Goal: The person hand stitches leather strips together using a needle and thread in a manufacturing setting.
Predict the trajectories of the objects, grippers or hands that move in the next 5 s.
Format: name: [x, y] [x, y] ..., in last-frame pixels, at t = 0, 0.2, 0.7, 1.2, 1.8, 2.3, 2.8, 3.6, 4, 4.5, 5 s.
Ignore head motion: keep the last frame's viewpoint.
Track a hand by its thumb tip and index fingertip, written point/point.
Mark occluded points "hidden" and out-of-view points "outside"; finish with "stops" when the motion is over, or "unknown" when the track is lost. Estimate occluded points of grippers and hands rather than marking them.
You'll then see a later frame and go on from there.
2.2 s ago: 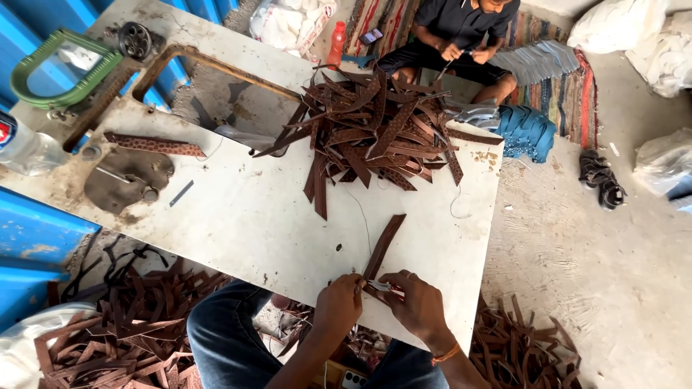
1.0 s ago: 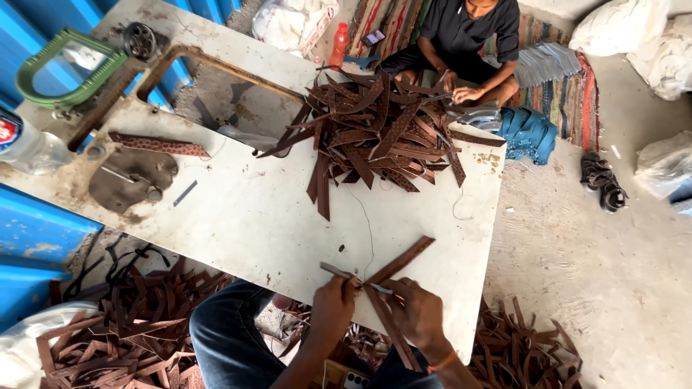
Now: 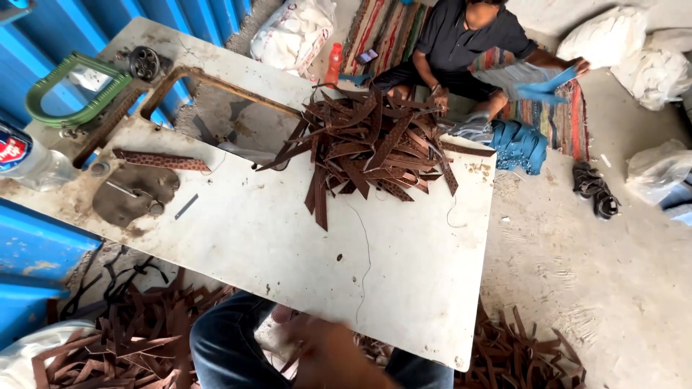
small metal thread snips: [392, 260] [391, 241] [394, 284] [397, 325] [373, 281] [357, 278] [353, 283] [397, 294] [401, 295] [403, 294] [393, 300]
brown V-shaped leather strap: hidden hidden [356, 212] [342, 277] [329, 309] [320, 315] [321, 327] [370, 275] [372, 274] [371, 273] [380, 279]
brown V-shaped leather strap: hidden hidden [323, 178] [340, 244] stops
left hand: [335, 350]/[332, 343] [327, 342]/[327, 334] [334, 347]/[336, 339] [349, 281]/[352, 277] [331, 313]/[337, 315] [324, 321]/[330, 323] [323, 330]/[334, 337] [369, 303]/[376, 312] [372, 288]/[368, 278] [378, 295]/[369, 283] [363, 285]/[365, 286]
right hand: [308, 340]/[298, 320] [373, 245]/[373, 239] [369, 236]/[368, 244] [390, 331]/[385, 332] [367, 283]/[370, 269] [350, 280]/[351, 266] [353, 289]/[357, 272] [395, 295]/[393, 279] [405, 296]/[405, 280] [394, 294]/[395, 292] [383, 304]/[388, 286]

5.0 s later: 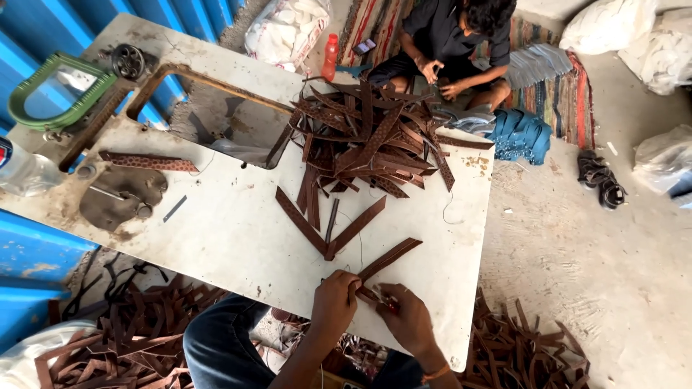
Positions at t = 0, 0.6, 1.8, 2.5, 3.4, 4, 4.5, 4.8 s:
small metal thread snips: [384, 299] [371, 295] stops

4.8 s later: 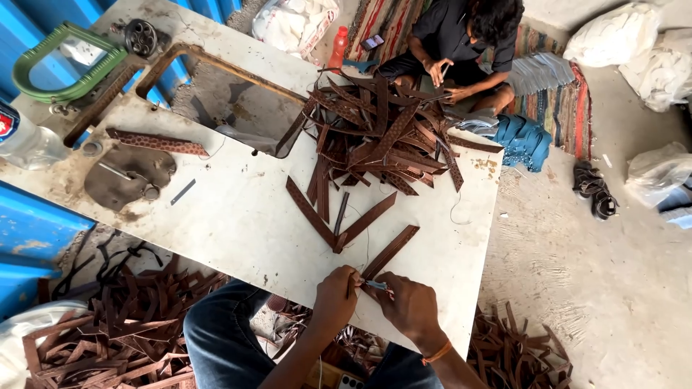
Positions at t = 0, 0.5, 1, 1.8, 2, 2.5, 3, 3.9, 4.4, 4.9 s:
small metal thread snips: [375, 285] [375, 286] [374, 286] [373, 284] [394, 293] [364, 328] [379, 321] [406, 308] [392, 308] [412, 305]
brown V-shaped leather strap: [373, 270] [371, 269] [373, 270] [371, 269] [370, 273] [365, 305] hidden hidden hidden hidden
brown V-shaped leather strap: [339, 237] [339, 237] [339, 237] [339, 237] [339, 237] [339, 237] [339, 237] [377, 290] [345, 267] [360, 261]
left hand: [353, 277]/[355, 278] [351, 274]/[354, 279] [354, 280]/[355, 277] [351, 278]/[354, 278] [349, 277]/[354, 282] [320, 314]/[329, 316] [329, 330]/[338, 322] [358, 287]/[365, 274] [339, 277]/[352, 278] [353, 279]/[344, 269]
right hand: [372, 288]/[380, 283] [375, 290]/[378, 283] [371, 290]/[377, 285] [375, 287]/[382, 285] [375, 295]/[387, 279] [375, 330]/[372, 325] [321, 346]/[320, 321] [383, 308]/[378, 303] [374, 309]/[368, 304] [402, 301]/[403, 294]

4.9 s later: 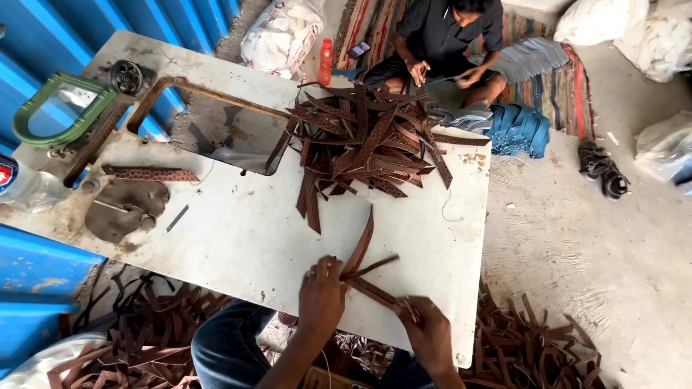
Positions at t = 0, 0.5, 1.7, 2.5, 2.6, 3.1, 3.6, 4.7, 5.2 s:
small metal thread snips: [412, 311] [381, 283] [373, 300] [368, 296] [368, 295] [366, 296] [370, 299] [362, 296] [361, 295]
brown V-shaped leather strap: [356, 270] [365, 279] [365, 281] [364, 279] [363, 279] stops
left hand: [351, 289]/[342, 279] [357, 297]/[356, 286] [356, 289]/[356, 292] [356, 299]/[352, 292] [352, 293]/[349, 289] stops
right hand: [401, 308]/[402, 300] [373, 284]/[382, 283] [372, 304]/[375, 288] [367, 299]/[369, 292] [369, 300]/[370, 293] [366, 299]/[368, 291] [372, 298]/[371, 288] [365, 299]/[364, 290] [364, 298]/[365, 293]

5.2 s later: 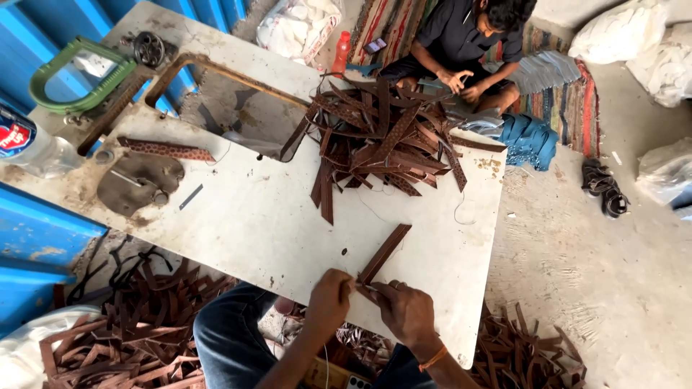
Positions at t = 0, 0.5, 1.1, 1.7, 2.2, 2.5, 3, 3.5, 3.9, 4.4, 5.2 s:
small metal thread snips: [371, 289] [372, 287] [375, 289] [368, 286] [375, 302] [440, 297] [359, 212] [408, 258] [442, 283] [437, 297] [389, 304]
brown V-shaped leather strap: [369, 272] [369, 272] [370, 273] [370, 271] [377, 290] [435, 284] hidden hidden hidden hidden hidden
brown V-shaped leather strap: hidden hidden hidden hidden hidden hidden hidden [376, 257] [382, 282] [370, 280] [378, 276]
brown V-shaped leather strap: hidden hidden hidden hidden hidden hidden hidden [381, 196] [370, 208] stops
left hand: [353, 281]/[355, 283] [350, 295]/[348, 284] [347, 283]/[344, 282] [344, 281]/[344, 284] [340, 301]/[349, 302] [294, 320]/[301, 318] unknown
right hand: [374, 291]/[374, 286] [371, 290]/[374, 282] [376, 291]/[376, 281] [367, 289]/[369, 279] [374, 310]/[379, 296] [428, 297]/[419, 290] [344, 221]/[346, 211] [383, 258]/[385, 247] [419, 288]/[413, 279] [427, 289]/[428, 283] [383, 297]/[380, 291]

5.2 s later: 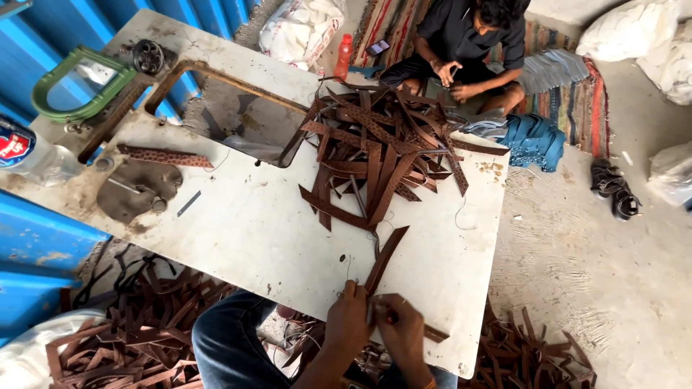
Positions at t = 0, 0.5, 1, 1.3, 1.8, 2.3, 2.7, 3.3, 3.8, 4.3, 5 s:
small metal thread snips: [386, 313] [398, 314] [381, 305] [382, 304] [382, 303] [378, 302] [379, 302] [376, 302] [371, 300] [374, 303] [376, 303]
left hand: [373, 313]/[361, 300] [367, 299]/[365, 300] [372, 298]/[367, 300] [371, 298]/[366, 299] [366, 299]/[363, 296] [360, 296]/[360, 296] [363, 300]/[359, 300] [358, 293]/[361, 295] [354, 288]/[358, 293] [357, 292]/[358, 294] [357, 294]/[359, 295]
right hand: [380, 306]/[377, 300] [385, 313]/[391, 294] [386, 309]/[387, 299] [387, 309]/[388, 302] [387, 307]/[387, 301] [382, 307]/[383, 299] stops

